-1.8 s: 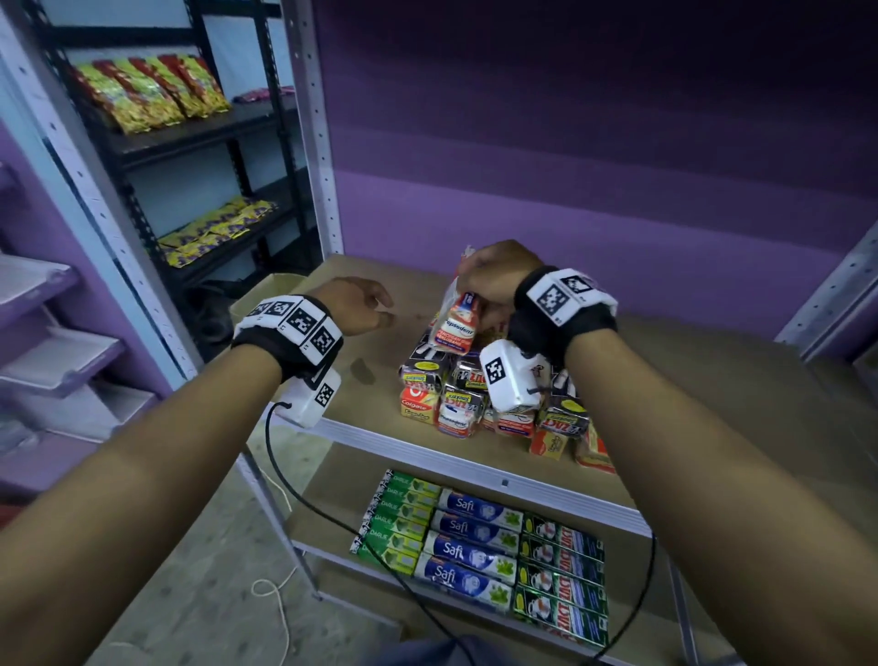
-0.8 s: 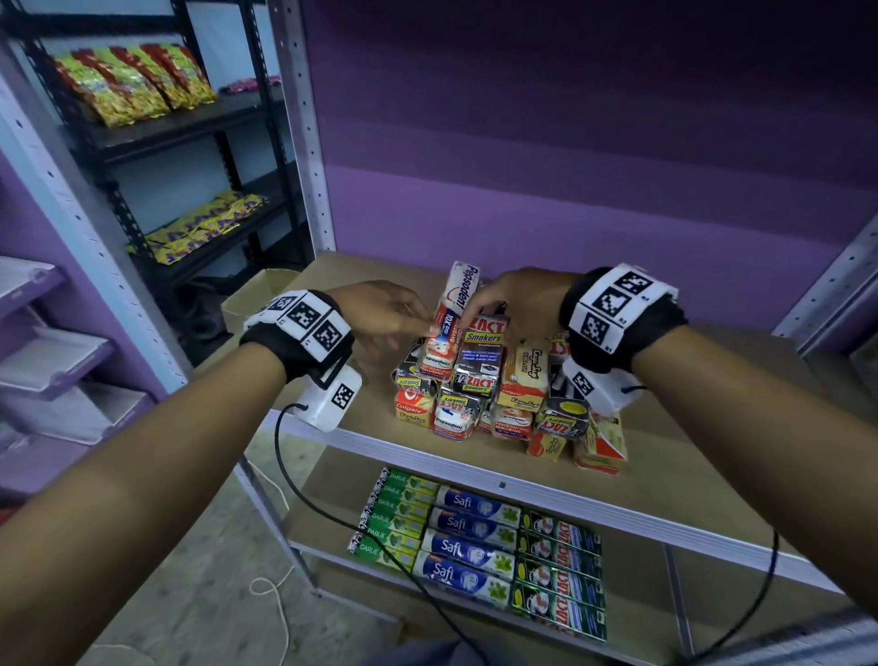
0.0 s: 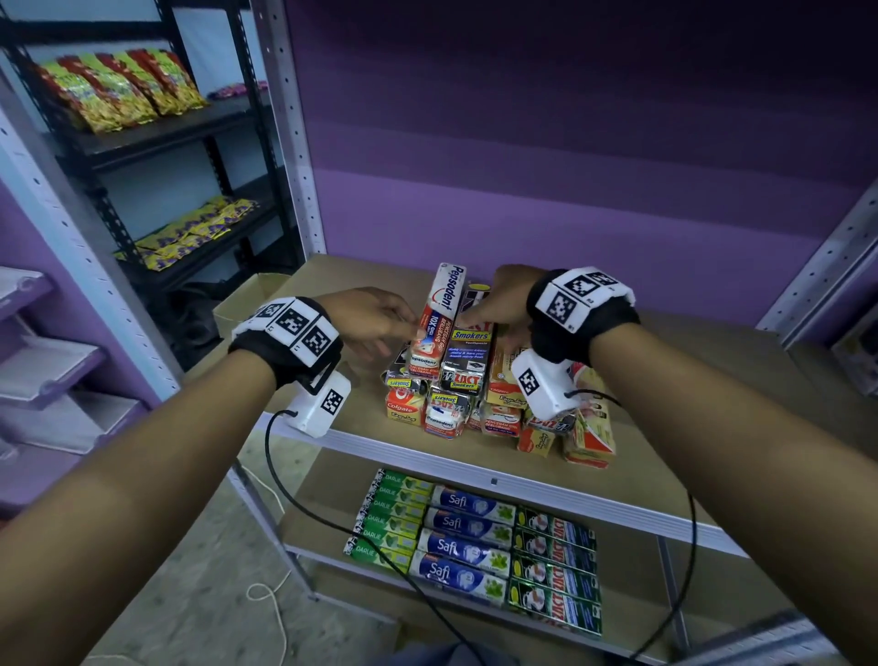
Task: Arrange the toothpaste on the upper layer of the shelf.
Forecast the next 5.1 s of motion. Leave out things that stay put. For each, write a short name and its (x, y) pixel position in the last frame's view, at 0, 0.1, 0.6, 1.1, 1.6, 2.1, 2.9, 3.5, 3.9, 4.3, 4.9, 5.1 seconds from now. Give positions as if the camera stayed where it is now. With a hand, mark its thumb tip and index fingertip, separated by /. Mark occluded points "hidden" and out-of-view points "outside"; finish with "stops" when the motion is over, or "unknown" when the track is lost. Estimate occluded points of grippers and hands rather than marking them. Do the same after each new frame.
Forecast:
black Zact toothpaste box: (469, 346) (469, 346) (469, 337) (538, 274) (694, 314) (755, 357) (835, 362) (834, 384) (783, 408) (773, 422) (766, 420) (759, 411)
black Zact toothpaste box: (551, 419) (551, 419) (551, 419) (551, 419) (551, 419) (588, 360) (689, 376) (755, 462) (726, 457) (724, 459) (718, 453) (711, 445)
left hand: (431, 331)/(420, 328) (430, 333)/(419, 327) (425, 335)/(416, 329) (454, 316)/(449, 289) (581, 360)/(556, 337) (601, 389)/(547, 358) (647, 389)/(638, 363) (683, 454)/(706, 427) (620, 453)/(628, 414) (614, 453)/(619, 408) (616, 446)/(622, 404) (624, 434)/(622, 396)
right hand: (454, 324)/(480, 320) (444, 323)/(474, 315) (450, 318)/(460, 316) (515, 283)/(519, 280) (641, 320)/(646, 268) (675, 353)/(675, 299) (746, 365)/(742, 308) (759, 392)/(729, 326) (715, 408)/(673, 361) (682, 417)/(649, 390) (700, 469)/(665, 394) (690, 454)/(656, 394)

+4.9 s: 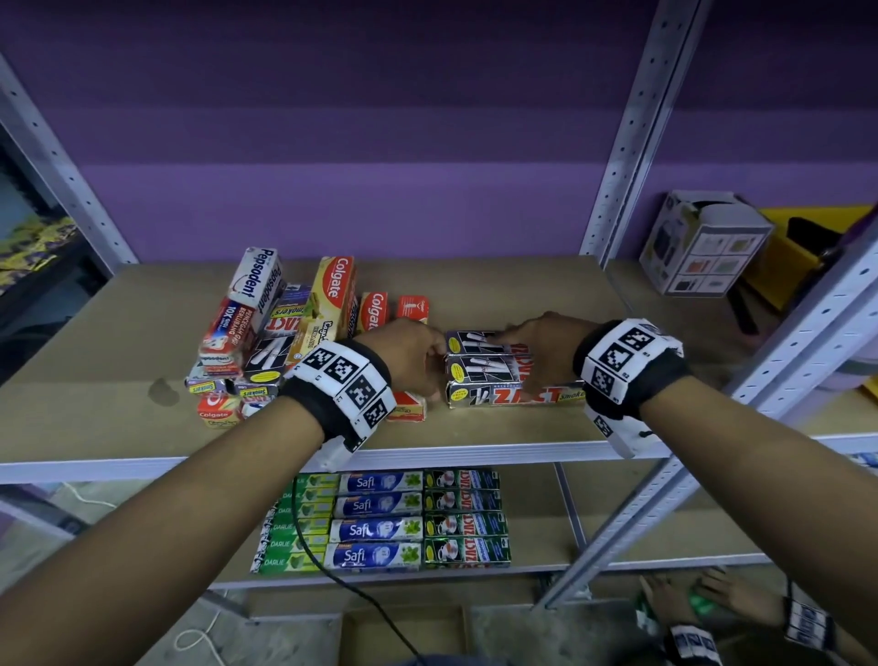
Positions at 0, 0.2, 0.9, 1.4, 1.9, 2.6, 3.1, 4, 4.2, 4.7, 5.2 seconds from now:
white and red Pepsodent toothpaste box: (240, 308) (240, 308) (240, 308) (240, 308) (240, 308) (232, 301) (203, 299) hidden hidden hidden hidden
black Zact toothpaste box: (487, 342) (478, 335) (454, 297) (438, 297) (302, 297) stops
black Zact toothpaste box: (510, 379) (505, 373) (475, 333) (469, 333) (506, 322) stops
black Zact toothpaste box: (207, 376) (207, 376) (207, 376) (207, 376) (207, 376) (207, 376) (207, 376) (207, 376) (208, 334) (204, 334) (204, 298)
yellow and red Colgate toothpaste box: (324, 310) (324, 310) (324, 310) (324, 310) (324, 310) (279, 327) (283, 328) (307, 327) (326, 324) (357, 333) (365, 332)
left hand: (441, 395)/(448, 354) (445, 382)/(446, 346) (441, 346)/(419, 342) (410, 309)/(397, 309) (278, 277)/(266, 268) (254, 302)/(243, 252) (206, 310)/(211, 276) (240, 306)/(234, 304) (263, 315)/(244, 293) (265, 339)/(259, 308) (242, 325)/(235, 275)
right hand: (520, 395)/(489, 334) (512, 384)/(481, 336) (495, 348)/(466, 303) (472, 334)/(467, 293) (370, 283)/(363, 263) (298, 306)/(297, 293) (295, 305)/(298, 300) (304, 302)/(312, 290) (316, 293)/(325, 282) (334, 304)/(344, 288) (334, 278)/(334, 249)

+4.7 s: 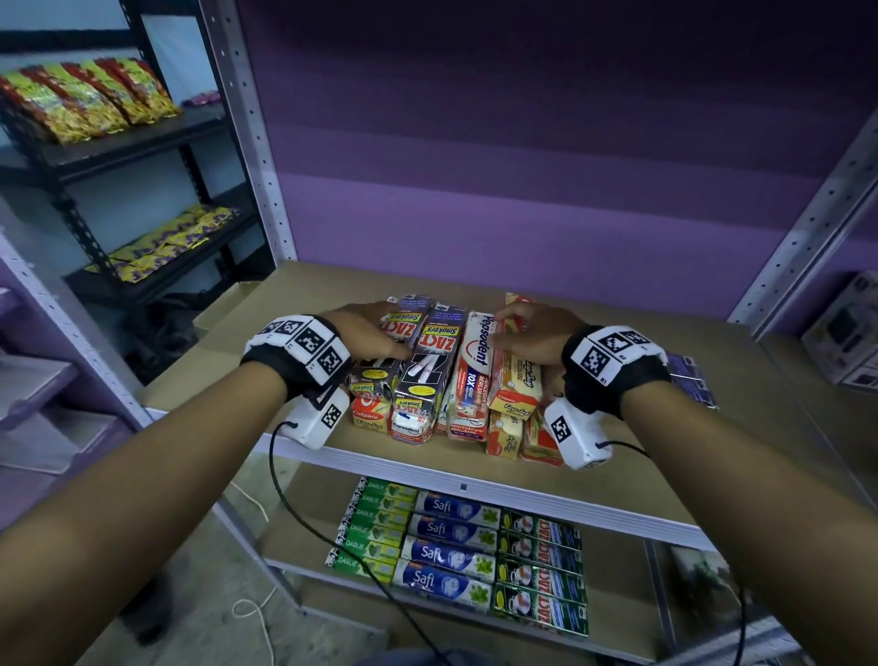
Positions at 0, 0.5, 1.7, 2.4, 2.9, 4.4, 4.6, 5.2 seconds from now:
black Zact toothpaste box: (392, 343) (402, 311) (495, 287) (538, 303) (648, 355) (710, 431) (845, 465) (845, 465)
black Zact toothpaste box: (429, 356) (429, 356) (429, 361) (432, 334) (501, 306) (618, 369) (636, 384) (682, 449)
yellow and red Colgate toothpaste box: (517, 367) (630, 381) stops
left hand: (422, 354)/(412, 322) (404, 337)/(401, 289) (450, 349)/(419, 324) (453, 347)/(431, 330) (493, 342)/(494, 292) (578, 392)/(595, 333) (601, 404)/(617, 350) (671, 472)/(679, 417)
right hand: (488, 333)/(494, 318) (495, 308)/(497, 280) (523, 316)/(525, 280) (560, 330)/(557, 299) (646, 388)/(643, 340) (670, 443)/(691, 388) (678, 441)/(696, 353) (725, 486)/(718, 426)

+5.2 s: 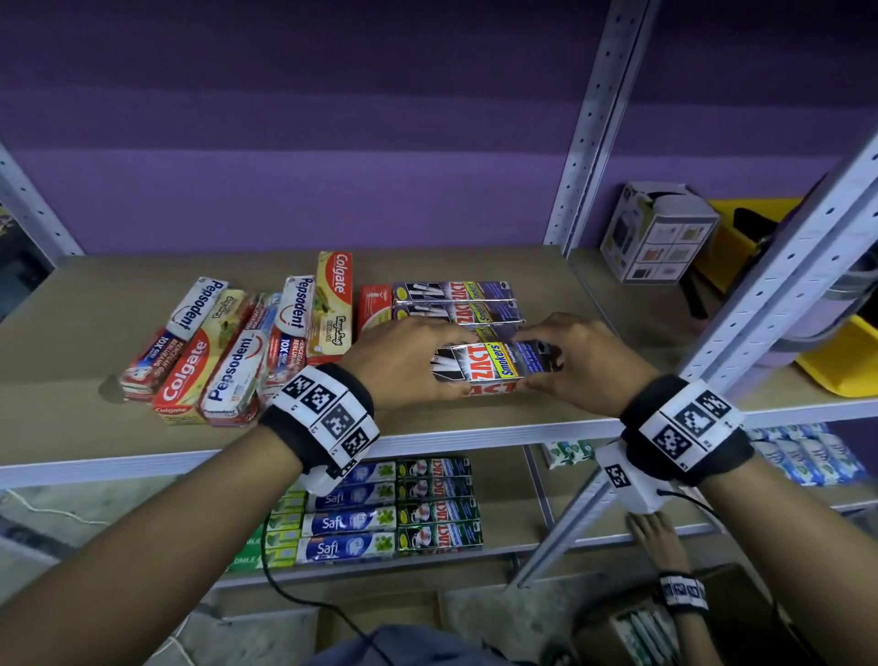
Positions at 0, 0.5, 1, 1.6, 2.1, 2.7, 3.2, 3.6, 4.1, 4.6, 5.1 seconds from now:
black Zact toothpaste box: (454, 291) (454, 291) (454, 291) (434, 292) (432, 294) (434, 306) (436, 309) (455, 308) stops
black Zact toothpaste box: (494, 364) (494, 393) (489, 395) (484, 396) (485, 395) (484, 400) (484, 401) (441, 405) stops
yellow and red Colgate toothpaste box: (331, 305) (331, 305) (331, 305) (331, 305) (331, 305) (331, 305) (331, 305) (331, 305) (331, 305) (307, 317) (320, 315)
left hand: (469, 386)/(477, 336) (459, 405)/(466, 380) (457, 409)/(459, 384) (456, 408)/(456, 386) (455, 407)/(457, 387) (459, 406)/(455, 388) (456, 406)/(456, 387) (373, 321)/(384, 312) (251, 307)/(258, 300) (271, 322)/(271, 322) (309, 335)/(279, 300)
right hand: (519, 386)/(511, 336) (528, 410)/(517, 366) (492, 316)/(490, 301) (454, 305)/(455, 281) (457, 306)/(456, 286) (461, 321)/(461, 297) (468, 327)/(460, 299) (457, 318)/(454, 305) (339, 300)/(338, 265) (303, 310)/(334, 281) (337, 309)/(351, 280)

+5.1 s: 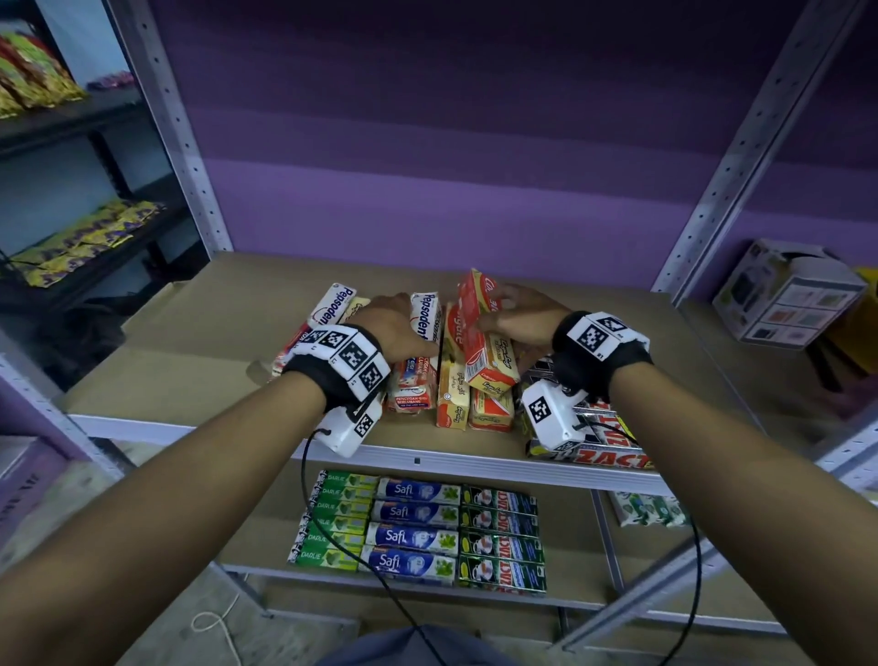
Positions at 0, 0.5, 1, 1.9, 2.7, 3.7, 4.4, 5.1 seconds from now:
yellow and red Colgate toothpaste box: (484, 334) (414, 321) (318, 330) (304, 320) stops
white and red Pepsodent toothpaste box: (418, 343) (337, 309) (254, 317) (258, 344) (236, 353) stops
white and red Pepsodent toothpaste box: (371, 373) (371, 373) (371, 373) (371, 373) (381, 361) (384, 346) (296, 295) (277, 309)
white and red Pepsodent toothpaste box: (413, 398) (413, 398) (413, 398) (413, 398) (413, 398) (413, 398) (383, 364) (385, 367)
left hand: (437, 349)/(409, 313) (357, 307)/(334, 267) (272, 321)/(261, 275) (295, 312)/(299, 303) (398, 361)/(386, 324) (389, 337)/(385, 309) (304, 285)/(303, 256) (282, 299)/(287, 272)
right hand: (472, 329)/(480, 304) (413, 311)/(428, 285) (324, 317)/(331, 286) (356, 317)/(345, 307) (457, 324)/(447, 325) (441, 332)/(431, 337) (395, 371)/(407, 350) (401, 372)/(407, 350)

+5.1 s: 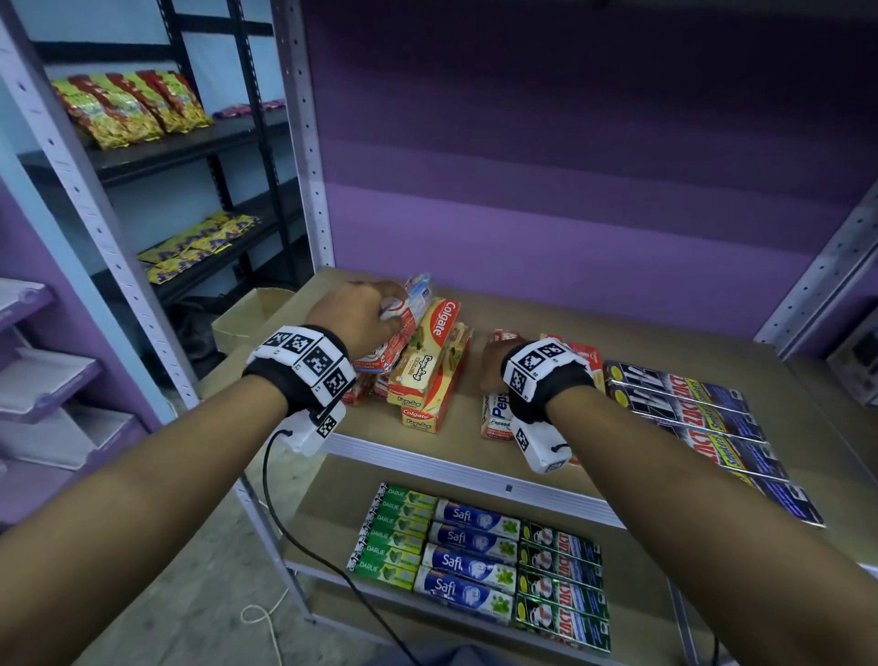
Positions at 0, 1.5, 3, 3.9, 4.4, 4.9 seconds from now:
white and red Pepsodent toothpaste box: (395, 325) (362, 332) (373, 328) stops
white and red Pepsodent toothpaste box: (498, 391) (392, 338) (405, 329) stops
yellow and red Colgate toothpaste box: (549, 404) (549, 404) (549, 404) (517, 400) (511, 419) (544, 422)
yellow and red Colgate toothpaste box: (584, 365) (584, 365) (584, 365) (598, 406) (585, 391) (611, 359)
left hand: (398, 317)/(403, 292) (352, 317)/(363, 314) (524, 393)/(575, 377) (495, 410)/(533, 381) (486, 422)/(514, 392) (539, 408)/(541, 394)
right hand: (493, 397)/(499, 376) (377, 318)/(393, 314) (606, 369)/(614, 369) (565, 402)/(579, 381) (557, 383)/(568, 363) (611, 343)/(588, 338)

